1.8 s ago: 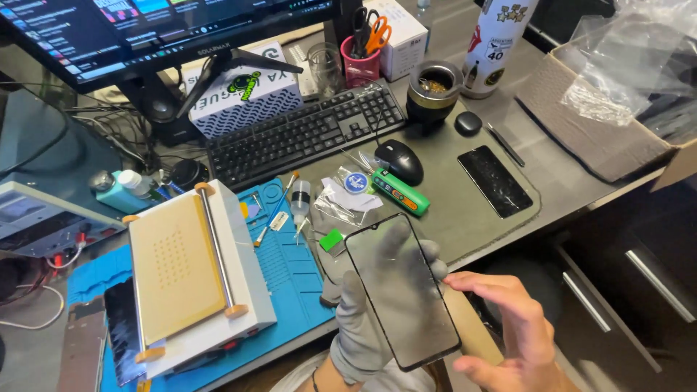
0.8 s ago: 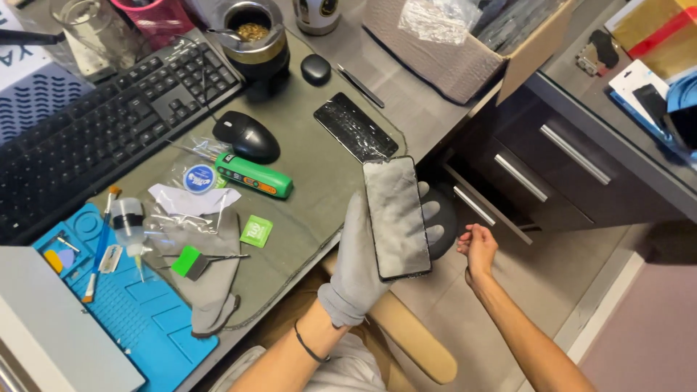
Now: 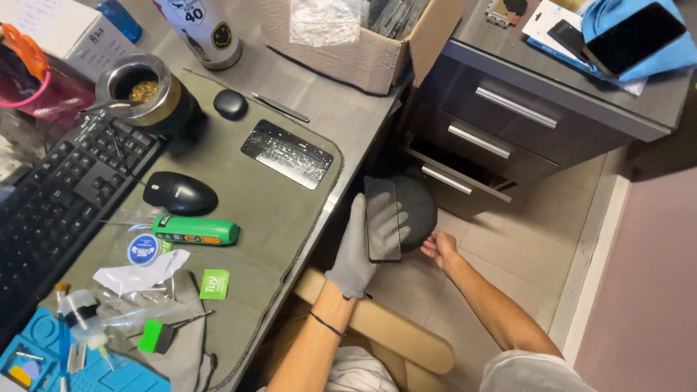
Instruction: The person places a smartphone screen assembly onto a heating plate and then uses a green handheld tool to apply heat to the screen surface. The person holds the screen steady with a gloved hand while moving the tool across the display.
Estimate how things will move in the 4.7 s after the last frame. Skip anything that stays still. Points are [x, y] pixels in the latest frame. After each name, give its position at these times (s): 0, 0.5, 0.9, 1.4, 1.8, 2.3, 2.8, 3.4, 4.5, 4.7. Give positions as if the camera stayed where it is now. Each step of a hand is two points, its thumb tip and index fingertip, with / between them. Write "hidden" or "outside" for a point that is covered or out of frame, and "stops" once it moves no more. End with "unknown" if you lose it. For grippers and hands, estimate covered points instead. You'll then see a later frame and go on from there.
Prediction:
round black trash bin lid: [403, 212] [405, 208] [421, 177] [424, 170] [406, 208] [403, 206] hidden hidden hidden hidden
left hand: [358, 196]/[388, 194] [351, 191]/[378, 192] [372, 197]/[382, 208] [371, 198]/[383, 204] [360, 246]/[366, 243] [266, 376]/[278, 369] outside outside outside outside
right hand: [432, 233]/[431, 234] [434, 215]/[435, 227] [453, 182]/[462, 188] [458, 176]/[468, 182] [435, 212]/[442, 216] [434, 177]/[441, 176] unknown

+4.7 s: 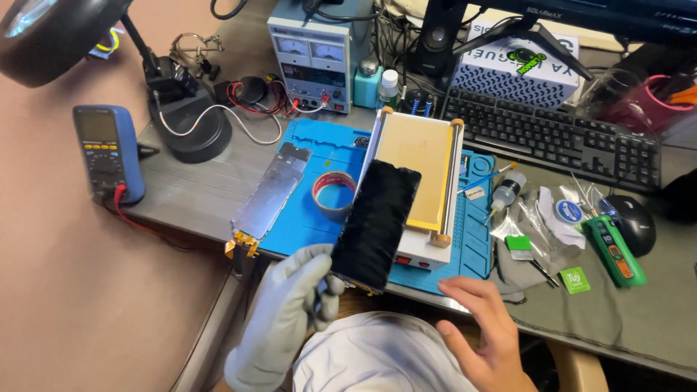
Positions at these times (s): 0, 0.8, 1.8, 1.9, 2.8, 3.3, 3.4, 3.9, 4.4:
black phone screen assembly with orange flex cable: [376, 225] [436, 209] [525, 245] [523, 245] [516, 247] [506, 245] [499, 246] [495, 246] [492, 246]
left hand: [325, 255]/[331, 252] [384, 238]/[392, 251] [405, 212]/[414, 197] stops
right hand: [442, 323]/[443, 289] [461, 269]/[455, 237] [557, 306]/[551, 271] [555, 306]/[553, 272] [545, 308]/[545, 273] [536, 309]/[533, 270] [534, 309]/[533, 270] [531, 309]/[527, 269] [529, 309]/[525, 270]

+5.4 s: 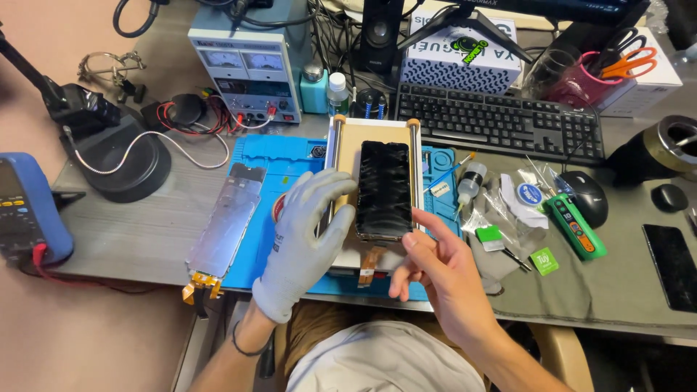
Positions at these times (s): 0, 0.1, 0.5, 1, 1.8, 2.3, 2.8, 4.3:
black phone screen assembly with orange flex cable: [384, 191] [382, 189] [378, 189] [380, 186] [382, 180] [377, 178] [377, 179] [379, 184]
right hand: [409, 239]/[404, 214] [405, 236]/[401, 211] [404, 234]/[397, 206] [400, 237]/[409, 191] [400, 233]/[410, 218] [376, 230]/[398, 211] [391, 225]/[402, 220] [409, 280]/[423, 249]

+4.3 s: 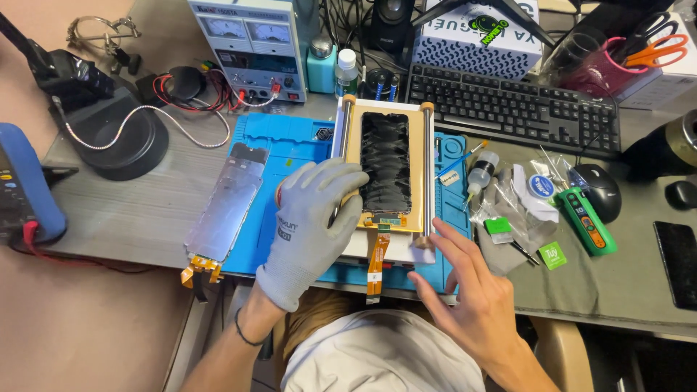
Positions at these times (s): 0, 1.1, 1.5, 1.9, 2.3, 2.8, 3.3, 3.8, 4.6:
left hand: [354, 191]/[368, 180] [353, 192]/[371, 178] [353, 192]/[370, 178] [355, 192]/[370, 179] [360, 185]/[367, 160] [431, 148]/[410, 108] [430, 148]/[410, 100] [416, 132]/[407, 108] [436, 78]/[411, 102]
right hand: [416, 271]/[433, 240] [414, 256]/[434, 212] [407, 273]/[437, 239] [413, 274]/[452, 232] [437, 239]/[452, 216] [532, 233]/[542, 216] [646, 230]/[648, 220] [518, 233]/[528, 224] [658, 197]/[648, 196]

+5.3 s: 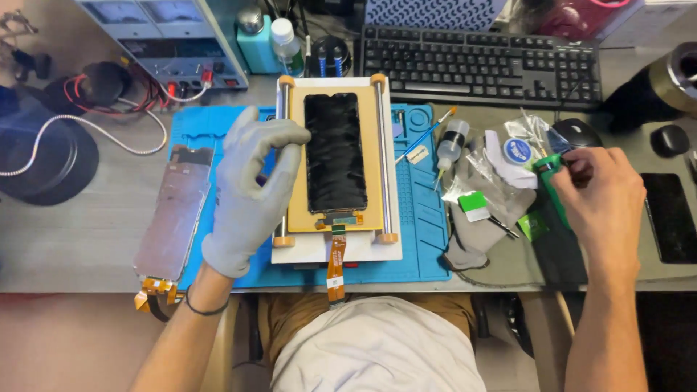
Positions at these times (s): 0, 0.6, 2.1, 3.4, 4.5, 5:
green handheld tool with metal rod: [562, 191] [607, 174] [469, 211] [478, 215] stops
left hand: [288, 144]/[304, 141] [270, 159]/[295, 154] [277, 160]/[290, 140] [279, 159]/[297, 148] stops
right hand: [565, 172]/[568, 158] [583, 169]/[611, 141] [459, 222]/[435, 182] [471, 229]/[445, 191] stops

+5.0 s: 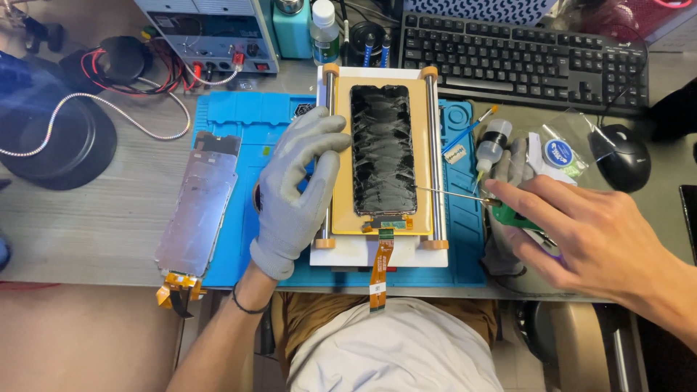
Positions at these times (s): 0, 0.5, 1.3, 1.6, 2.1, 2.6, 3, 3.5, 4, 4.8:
right hand: [518, 232]/[494, 188] [515, 238]/[492, 190] [516, 244]/[489, 197] [513, 239]/[488, 193] [514, 235]/[490, 190] [507, 235]/[485, 190] [510, 235]/[486, 191] [509, 239]/[486, 191] [504, 227]/[498, 182] [496, 238]/[484, 189]

